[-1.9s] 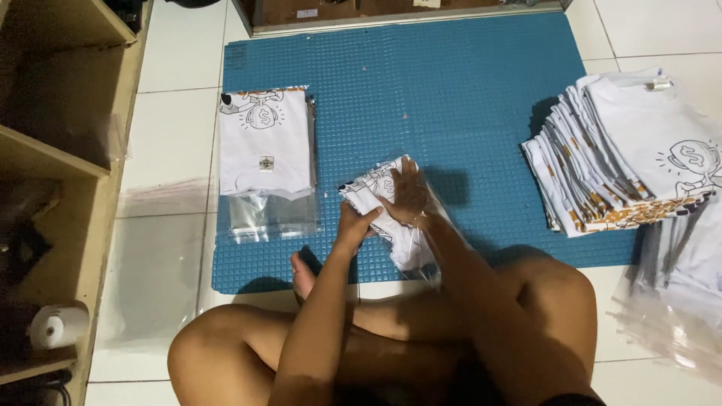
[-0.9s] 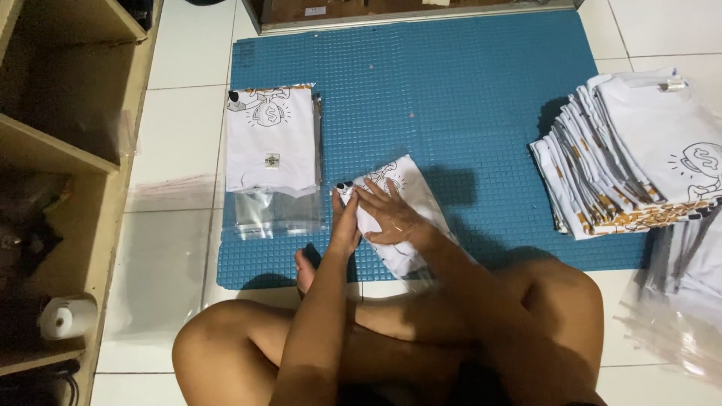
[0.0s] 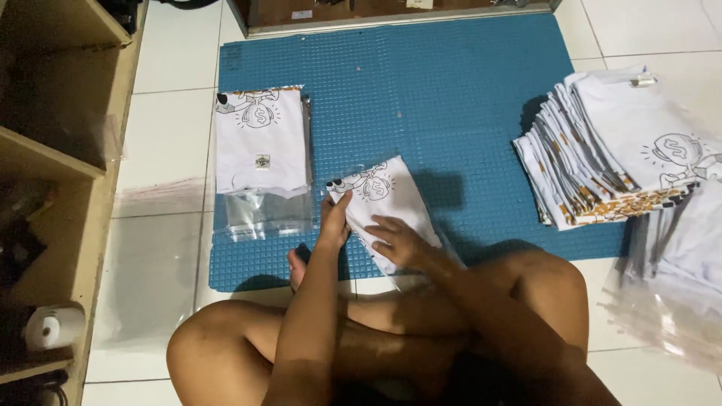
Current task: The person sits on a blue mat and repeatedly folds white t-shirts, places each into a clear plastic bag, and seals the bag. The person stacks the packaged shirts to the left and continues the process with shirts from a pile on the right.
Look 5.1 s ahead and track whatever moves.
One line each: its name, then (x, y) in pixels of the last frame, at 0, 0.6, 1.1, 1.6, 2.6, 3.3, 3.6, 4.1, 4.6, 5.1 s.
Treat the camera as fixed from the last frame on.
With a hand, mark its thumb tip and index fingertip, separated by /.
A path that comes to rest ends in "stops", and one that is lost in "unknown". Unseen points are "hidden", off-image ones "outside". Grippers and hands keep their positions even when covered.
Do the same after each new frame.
folded white t-shirt in clear plastic bag: (384, 212) (385, 223) (387, 200) (386, 200) (381, 197) (386, 185) stops
left hand: (352, 186)/(336, 189) (371, 219)/(344, 216) (361, 210)/(349, 204) (377, 224)/(350, 214) (379, 234)/(356, 220) (380, 223)/(365, 214) (383, 225)/(346, 201) (401, 246)/(408, 232) (401, 247)/(398, 243) (398, 227)/(394, 216)
right hand: (371, 244)/(363, 228) (392, 283)/(368, 258) (376, 269)/(362, 245) (390, 270)/(398, 229) (417, 222)/(425, 230) (425, 207)/(431, 220) (436, 206)/(437, 217) (451, 237)/(459, 246) (421, 264)/(431, 270) (404, 230)/(399, 213)

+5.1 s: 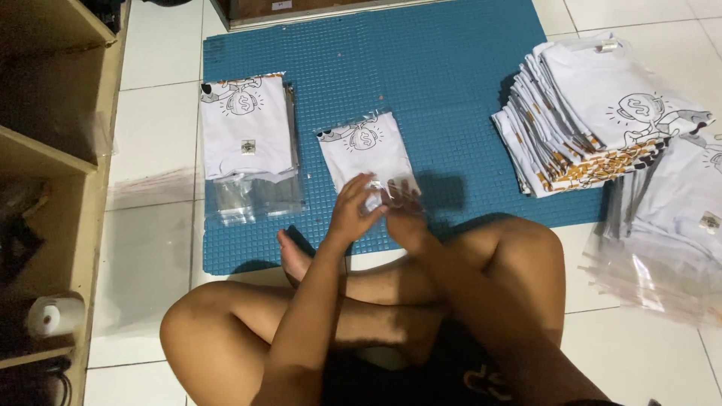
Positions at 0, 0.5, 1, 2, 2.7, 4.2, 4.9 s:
left hand: (382, 203)/(378, 193) (338, 191)/(342, 201) (330, 185)/(339, 195) (342, 190)/(330, 195) (347, 192)/(335, 196) (354, 192)/(340, 190) (348, 189)/(332, 193)
right hand: (388, 206)/(383, 191) (367, 195)/(369, 195) (355, 226)/(348, 200) (365, 242)/(355, 203) (380, 209)/(390, 188) (394, 196)/(393, 198) (383, 232)/(383, 242)

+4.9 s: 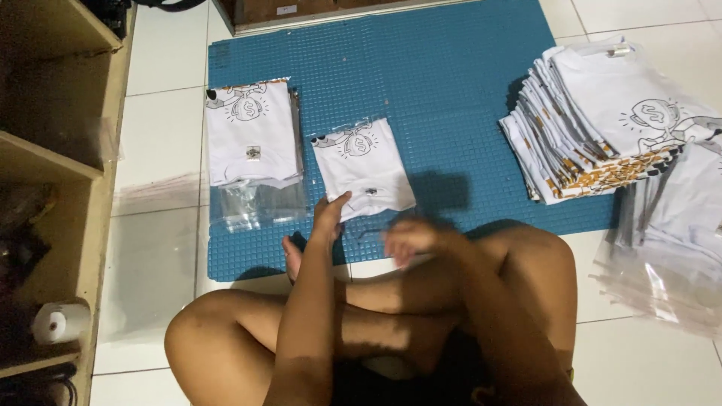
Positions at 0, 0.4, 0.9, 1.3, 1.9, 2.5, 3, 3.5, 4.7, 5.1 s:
folded white t-shirt in clear plastic bag: (363, 173) (362, 174) (402, 130) (374, 180) (371, 171) (372, 157) stops
left hand: (352, 192)/(335, 196) (353, 201)/(331, 201) (387, 194)/(363, 183) (331, 179)/(346, 192) (358, 206)/(338, 207) (391, 229)/(381, 202) (375, 204)/(376, 203) (383, 213)/(381, 213) (388, 203)/(383, 206) (393, 207)/(388, 206)
right hand: (387, 235)/(387, 246) (400, 200)/(406, 209) (397, 178)/(396, 165) (357, 262)/(357, 229) (414, 213)/(418, 220) (415, 205)/(414, 206) (387, 216)/(389, 214) (366, 216)/(354, 190) (369, 201)/(359, 184) (375, 197)/(366, 182)

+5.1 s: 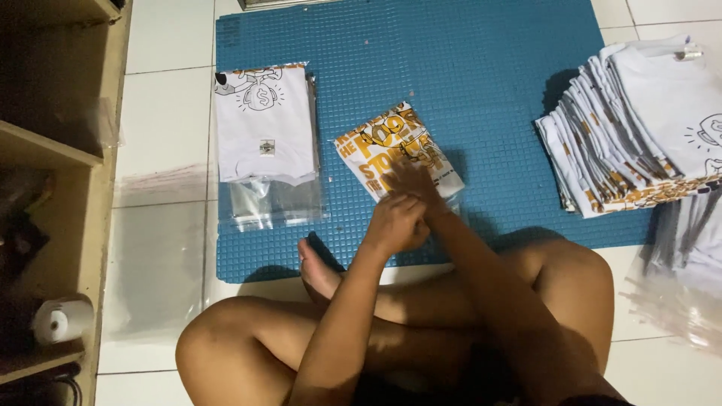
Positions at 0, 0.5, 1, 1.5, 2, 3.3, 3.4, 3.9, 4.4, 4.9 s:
folded white t-shirt in clear plastic bag: (398, 161) (400, 163) (411, 162) (410, 159) (413, 163) (397, 157) (407, 173) (402, 171) (400, 176) (325, 119)
left hand: (422, 220)/(417, 219) (434, 226)/(417, 221) (386, 184)/(379, 186) (384, 181)/(376, 186) (380, 190)/(378, 192) (414, 208)/(407, 190) (435, 233)/(415, 216) (366, 202)/(344, 192) (377, 199)/(372, 198) (318, 144)/(289, 114)
right hand: (394, 198)/(385, 181) (359, 176)/(360, 141) (370, 148)/(377, 120) (371, 143)/(375, 115) (381, 168)/(399, 138) (475, 155)/(444, 165) (460, 166)/(452, 171) (433, 194)/(448, 174) (431, 200)/(437, 197) (444, 185)/(449, 198)

